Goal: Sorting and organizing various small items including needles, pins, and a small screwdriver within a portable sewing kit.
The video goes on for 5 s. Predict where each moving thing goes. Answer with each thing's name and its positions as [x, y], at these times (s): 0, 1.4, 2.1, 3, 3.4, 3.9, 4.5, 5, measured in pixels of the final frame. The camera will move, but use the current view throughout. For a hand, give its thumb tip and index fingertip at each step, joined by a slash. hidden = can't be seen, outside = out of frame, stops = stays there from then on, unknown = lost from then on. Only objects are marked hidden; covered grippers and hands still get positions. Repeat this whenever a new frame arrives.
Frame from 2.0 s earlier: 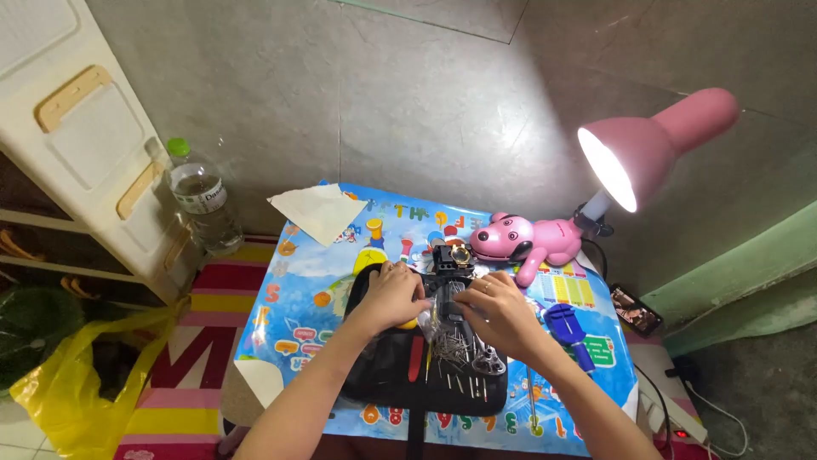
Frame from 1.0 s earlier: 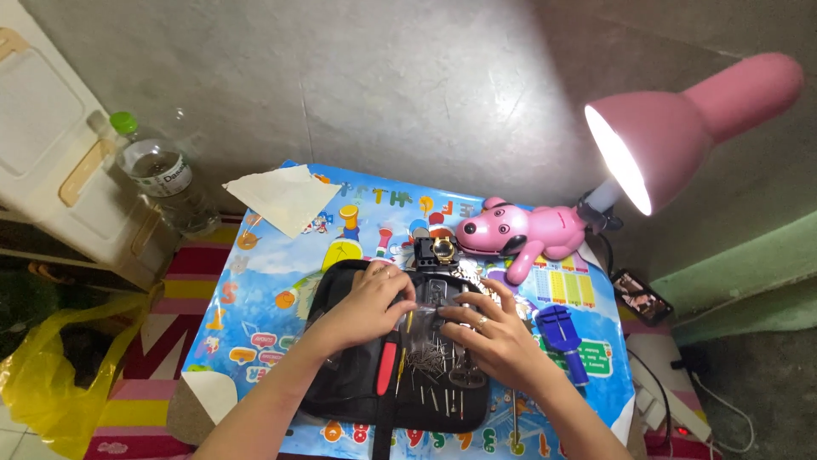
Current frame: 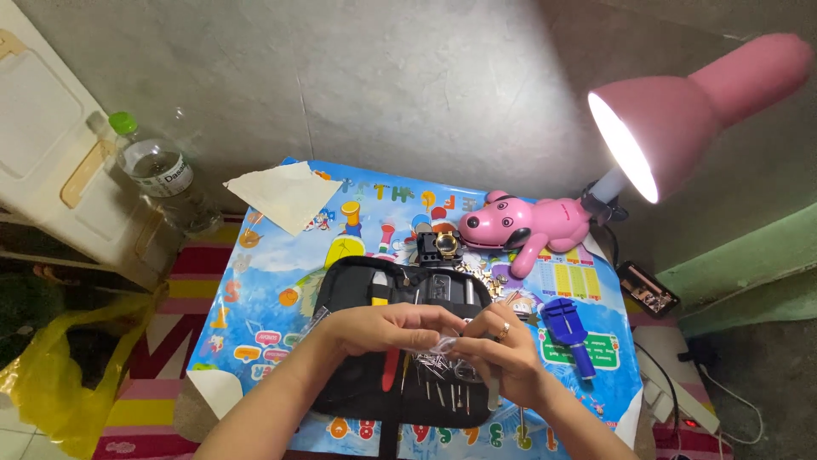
small clear plastic bag: [438, 346] [434, 326] [416, 287] [421, 302] [424, 304] [423, 307] [428, 321] [420, 298]
metal tweezers: [493, 382] [481, 369] [504, 346] [480, 302] [480, 310] [477, 304] [513, 303] [516, 292]
left hand: [434, 342]/[463, 331] [434, 322]/[452, 318] [419, 277]/[437, 280] [425, 292]/[440, 291] [426, 296]/[441, 296] [425, 297]/[441, 299] [430, 317]/[447, 317] [425, 284]/[441, 287]
right hand: [455, 355]/[452, 348] [449, 338]/[456, 328] [483, 321]/[462, 347] [461, 324]/[458, 321] [454, 326]/[453, 324] [455, 324]/[455, 324] [490, 308]/[495, 319] [499, 291]/[491, 299]

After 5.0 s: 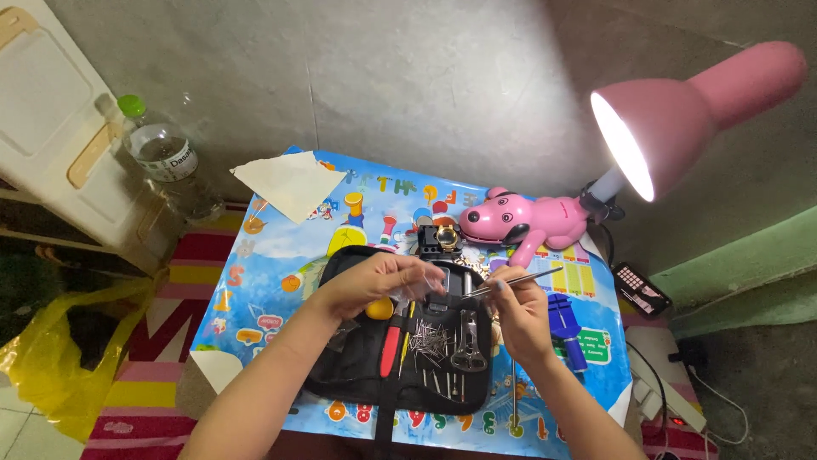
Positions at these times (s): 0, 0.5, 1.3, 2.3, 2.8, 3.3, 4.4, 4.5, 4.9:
small clear plastic bag: [420, 286] [411, 273] [430, 302] [435, 315] [427, 295] [427, 290] [424, 286] [425, 287] [433, 313]
metal tweezers: [513, 282] [475, 302] [503, 286] [505, 291] [492, 289] [494, 290] [480, 303] [478, 304] [513, 294]
left hand: [425, 272]/[441, 276] [416, 253]/[437, 263] [436, 291]/[452, 297] [436, 317]/[454, 314] [426, 284]/[447, 286] [425, 277]/[447, 280] [424, 271]/[446, 277] [424, 271]/[445, 278] [434, 309]/[453, 314]
right hand: [497, 281]/[489, 289] [452, 318]/[455, 319] [480, 289]/[478, 291] [485, 294]/[485, 298] [468, 300]/[473, 307] [468, 300]/[470, 309] [454, 319]/[457, 322] [454, 319]/[457, 321] [500, 295]/[497, 298]

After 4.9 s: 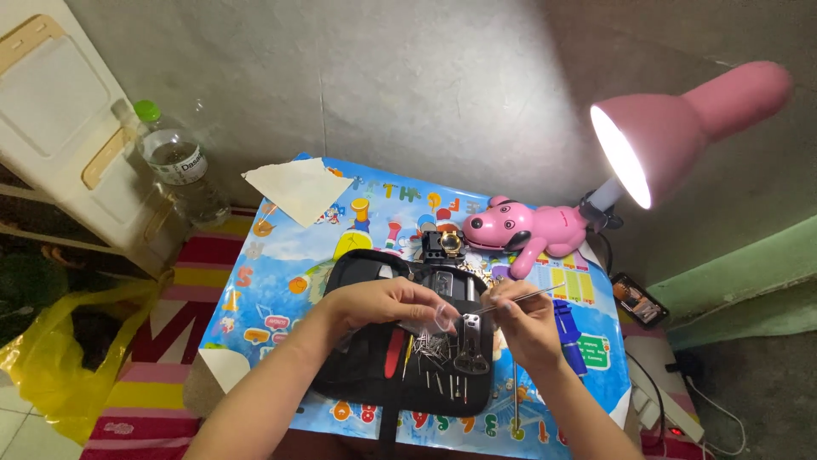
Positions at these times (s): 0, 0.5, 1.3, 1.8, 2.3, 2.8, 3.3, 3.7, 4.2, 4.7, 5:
small clear plastic bag: [435, 317] [431, 311] [430, 299] [430, 300] [431, 305] [433, 318] [424, 292] [426, 293] [433, 320] [421, 287] [421, 288]
metal tweezers: [513, 300] [514, 291] [469, 308] [476, 303] [509, 295] [502, 306] [461, 345] [459, 349] [502, 304] [474, 331] [462, 338]
left hand: [436, 313]/[454, 318] [431, 304]/[451, 306] [426, 287]/[447, 291] [427, 287]/[447, 291] [430, 292]/[448, 299] [434, 311]/[450, 316] [422, 275]/[442, 283] [426, 277]/[444, 284] [430, 317]/[449, 315] [420, 273]/[440, 278] [421, 272]/[441, 278]
right hand: [500, 301]/[497, 303] [495, 293]/[492, 295] [451, 324]/[459, 324] [457, 317]/[462, 310] [484, 300]/[490, 298] [492, 301]/[499, 303] [442, 369]/[442, 366] [441, 366]/[443, 367] [489, 303]/[491, 307] [440, 342]/[445, 340] [436, 345]/[439, 335]

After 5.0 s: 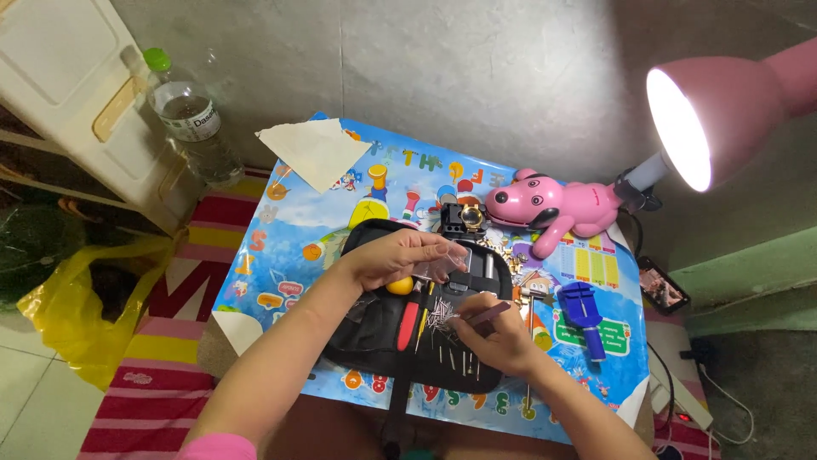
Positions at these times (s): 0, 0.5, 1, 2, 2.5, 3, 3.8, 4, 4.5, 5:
small clear plastic bag: [443, 262] [442, 262] [448, 261] [454, 273] [453, 267] [436, 246] stops
metal tweezers: [483, 317] [483, 317] [491, 309] [524, 307] [541, 284] [470, 328] [466, 328] [466, 328] [466, 327] [471, 318]
left hand: [444, 246]/[464, 253] [445, 246]/[463, 251] [447, 246]/[466, 250] [451, 267]/[471, 267] [455, 256]/[472, 256] [437, 226]/[453, 231] stops
right hand: [454, 321]/[458, 312] [463, 324]/[456, 320] [468, 321]/[463, 317] [496, 326]/[503, 323] [517, 273]/[520, 280] [439, 339]/[445, 339] [440, 337]/[442, 335] [438, 338]/[442, 337] [437, 333]/[439, 332] [442, 326]/[446, 326]

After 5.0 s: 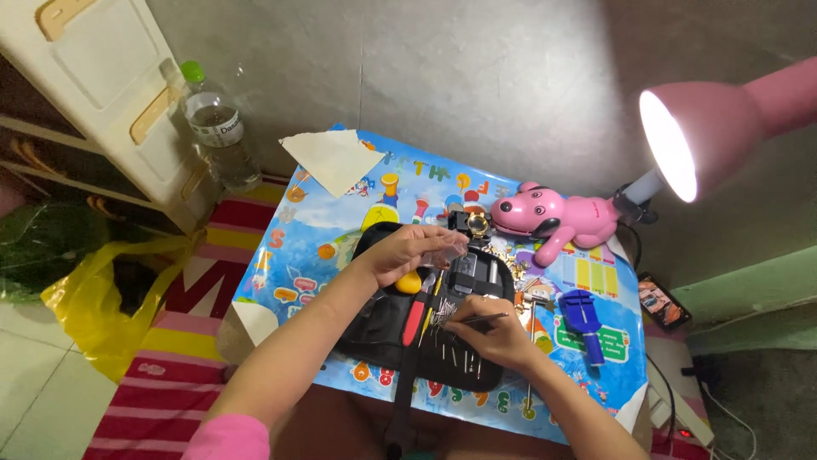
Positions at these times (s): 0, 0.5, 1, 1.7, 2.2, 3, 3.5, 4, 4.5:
small clear plastic bag: [446, 252] [444, 255] [444, 256] [444, 257] [445, 259] [456, 271] [442, 259] [451, 267] [460, 291]
metal tweezers: [475, 319] [471, 327] [471, 326] [468, 327] [474, 328] [531, 304] [477, 331] [515, 321] [524, 308]
left hand: [448, 235]/[462, 238] [449, 246]/[463, 245] [451, 241]/[463, 245] [451, 242]/[462, 247] [450, 245]/[465, 246] [453, 257]/[475, 263] [446, 235]/[468, 250] [452, 252]/[471, 261] [459, 280]/[478, 290]
right hand: [446, 327]/[450, 326] [446, 336]/[447, 333] [442, 333]/[443, 330] [440, 337]/[438, 332] [444, 336]/[446, 335] [493, 314]/[498, 317] [447, 341]/[458, 337] [473, 331]/[481, 323] [494, 298]/[501, 297]

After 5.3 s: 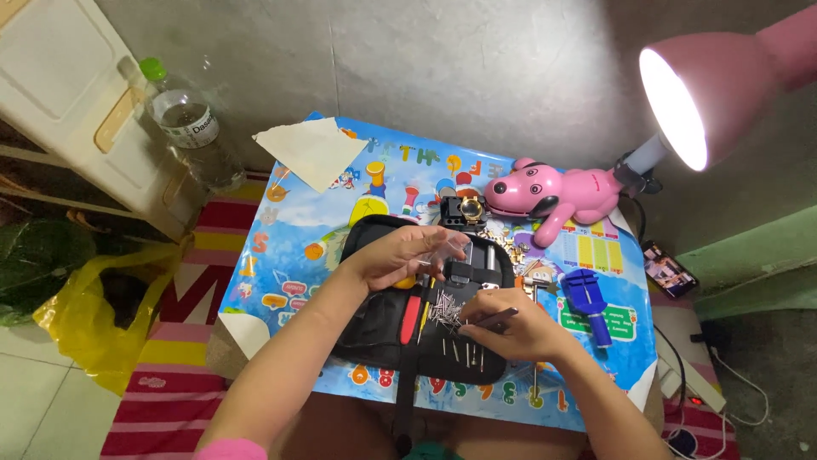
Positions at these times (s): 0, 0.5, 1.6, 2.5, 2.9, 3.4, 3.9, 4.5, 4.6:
small clear plastic bag: [443, 252] [454, 269] [439, 238] [446, 248] [446, 249] [450, 250] [457, 269] [441, 243] [440, 244]
metal tweezers: [489, 319] [550, 282] [502, 287] [509, 287] [513, 283] [506, 284] [544, 277] [511, 272] [496, 280]
left hand: [443, 228]/[465, 240] [454, 267]/[472, 267] [449, 236]/[458, 224] [452, 243]/[466, 235] [454, 247]/[467, 240] [455, 246]/[467, 238] [459, 273]/[477, 261] [440, 225]/[461, 227] [440, 223]/[459, 226]
right hand: [468, 326]/[469, 325] [513, 285]/[520, 281] [480, 299]/[477, 286] [481, 298]/[477, 285] [486, 291]/[478, 284] [485, 290]/[475, 286] [512, 267]/[513, 265] [477, 272]/[481, 272] [464, 285]/[468, 281]

